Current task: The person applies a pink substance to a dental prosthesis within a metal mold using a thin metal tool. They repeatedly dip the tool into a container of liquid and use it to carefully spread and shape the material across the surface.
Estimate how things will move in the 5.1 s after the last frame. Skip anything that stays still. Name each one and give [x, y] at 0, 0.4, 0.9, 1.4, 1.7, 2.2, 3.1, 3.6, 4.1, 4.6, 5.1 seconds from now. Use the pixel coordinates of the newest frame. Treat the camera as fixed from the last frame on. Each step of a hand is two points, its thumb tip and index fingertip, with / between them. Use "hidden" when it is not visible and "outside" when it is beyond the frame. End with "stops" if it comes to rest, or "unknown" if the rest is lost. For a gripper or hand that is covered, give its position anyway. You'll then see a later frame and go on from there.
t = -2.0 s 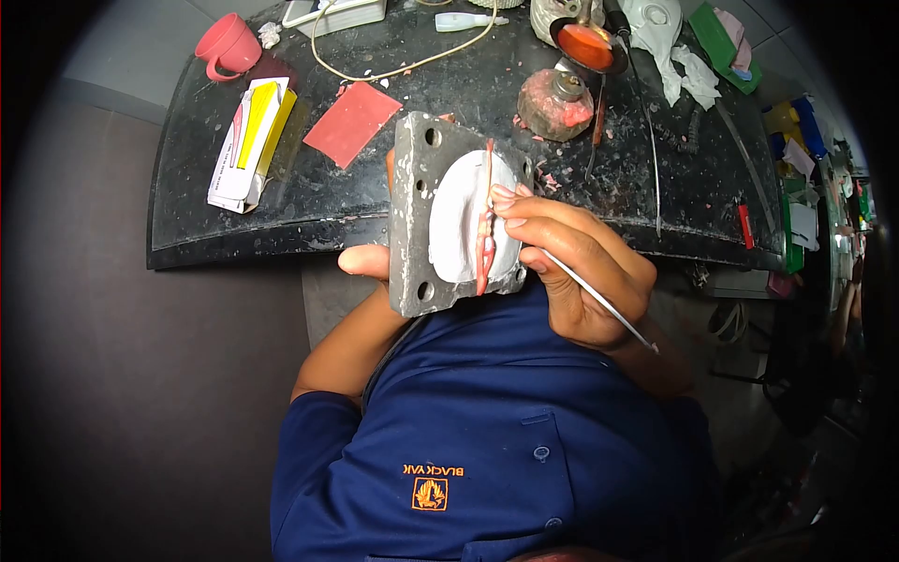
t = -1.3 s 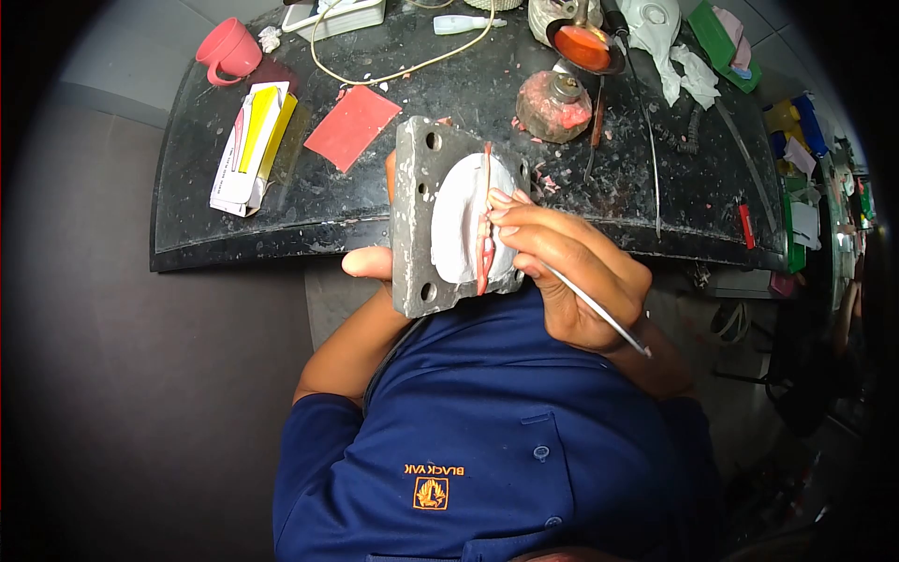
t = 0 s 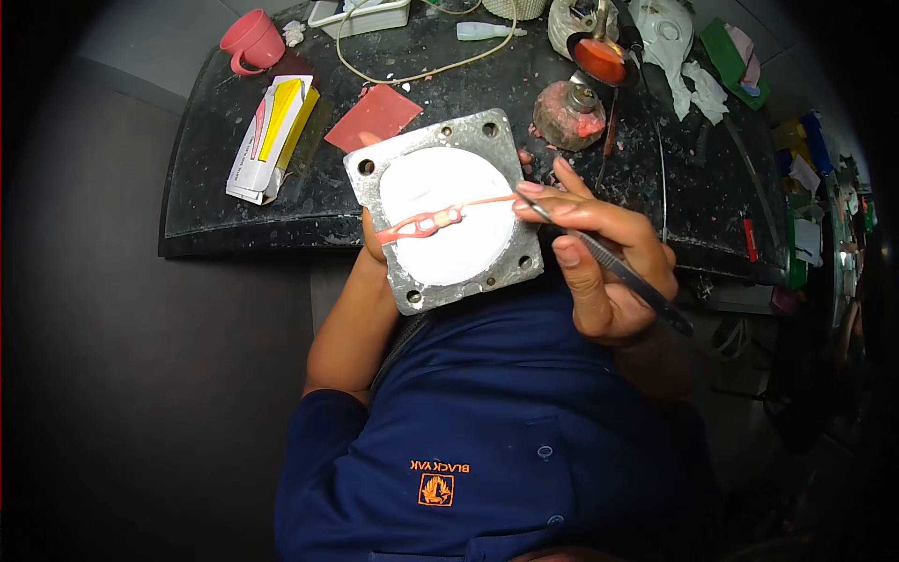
square metal dental flask with white plaster and pink wax: [444, 212] [447, 228] [449, 229] [456, 223] [454, 208] [448, 189] [462, 192] [456, 201] [445, 213] [449, 208] [476, 209]
thin metal carving tool: [607, 259] [571, 262] [576, 261] [595, 241] [620, 218] [565, 235] [573, 258] [648, 218] [617, 237] [621, 246] [587, 241]
left hand: [360, 134]/[490, 142] [365, 131]/[477, 152] [367, 132]/[484, 148] [364, 136]/[475, 147] [367, 139]/[477, 136] [338, 155]/[452, 120] [324, 177]/[459, 127] [345, 142]/[471, 132] [377, 136]/[493, 147] [343, 147]/[470, 132] [314, 250]/[456, 151]
right hand: [563, 237]/[564, 200] [508, 250]/[495, 223] [505, 252]/[493, 232] [536, 237]/[523, 211] [566, 198]/[554, 179] [513, 196]/[505, 173] [520, 214]/[516, 196] [597, 216]/[588, 181] [570, 233]/[567, 196] [573, 236]/[560, 206] [531, 210]/[531, 187]

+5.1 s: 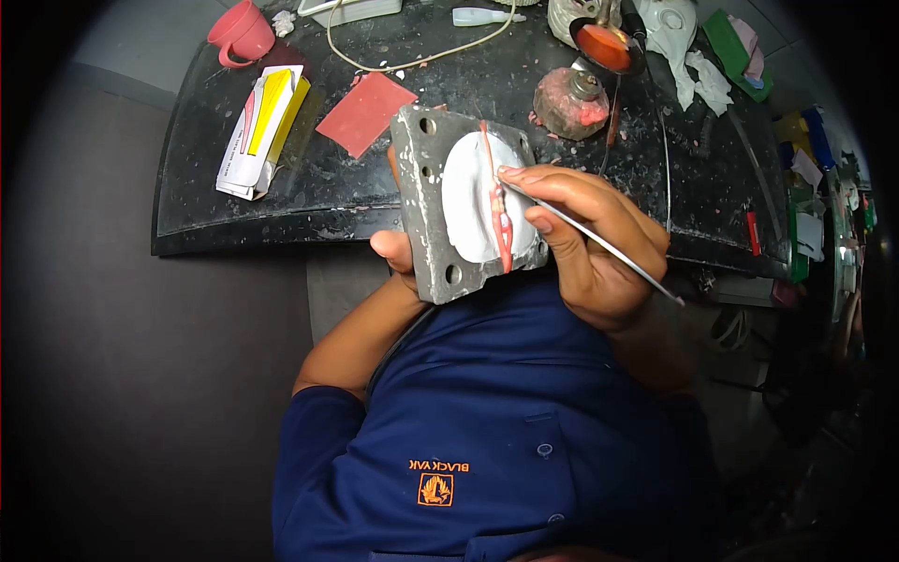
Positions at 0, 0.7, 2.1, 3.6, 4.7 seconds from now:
square metal dental flask with white plaster and pink wax: [475, 201] [476, 202] [457, 170] [470, 186] [471, 190]
thin metal carving tool: [594, 237] [601, 245] [593, 243] [573, 265] [588, 253]
left hand: [306, 247]/[453, 141] [357, 234]/[439, 147] [416, 246]/[458, 130] [462, 272]/[437, 148] [456, 259]/[427, 137]
right hand: [535, 204]/[535, 180] [533, 212]/[534, 191] [538, 191]/[526, 163] [516, 214]/[509, 189] [533, 211]/[522, 185]

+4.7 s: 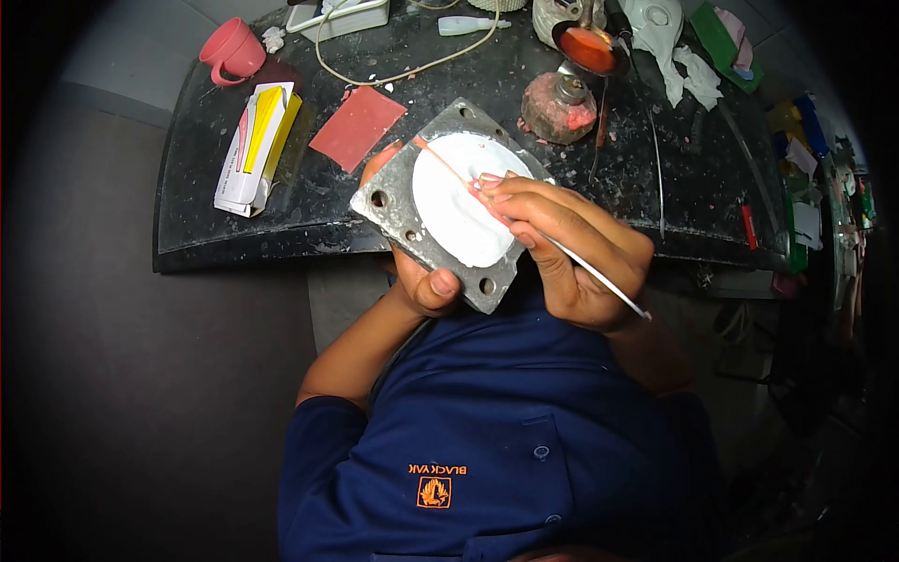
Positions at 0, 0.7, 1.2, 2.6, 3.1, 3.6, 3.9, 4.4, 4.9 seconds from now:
square metal dental flask with white plaster and pink wax: [461, 201] [466, 217] [467, 218] [455, 217] [455, 215] [450, 200] [447, 191] [457, 202] [446, 238]
thin metal carving tool: [576, 259] [608, 222] [587, 230] [646, 235] [600, 269] [573, 319] [665, 282] [537, 343] [759, 255]
left hand: [446, 270]/[416, 149] [386, 228]/[436, 130] [394, 226]/[445, 132] [317, 212]/[423, 129] [341, 196]/[413, 130] [327, 191]/[423, 130] [324, 188]/[423, 128] [341, 194]/[415, 123] [300, 269]/[388, 115]
right hand: [520, 220]/[508, 194] [547, 201]/[530, 174] [529, 216]/[514, 193] [622, 225]/[584, 148] [573, 270]/[525, 194] [548, 337]/[491, 258] [644, 278]/[586, 208] [500, 326]/[472, 280] [745, 228]/[694, 226]

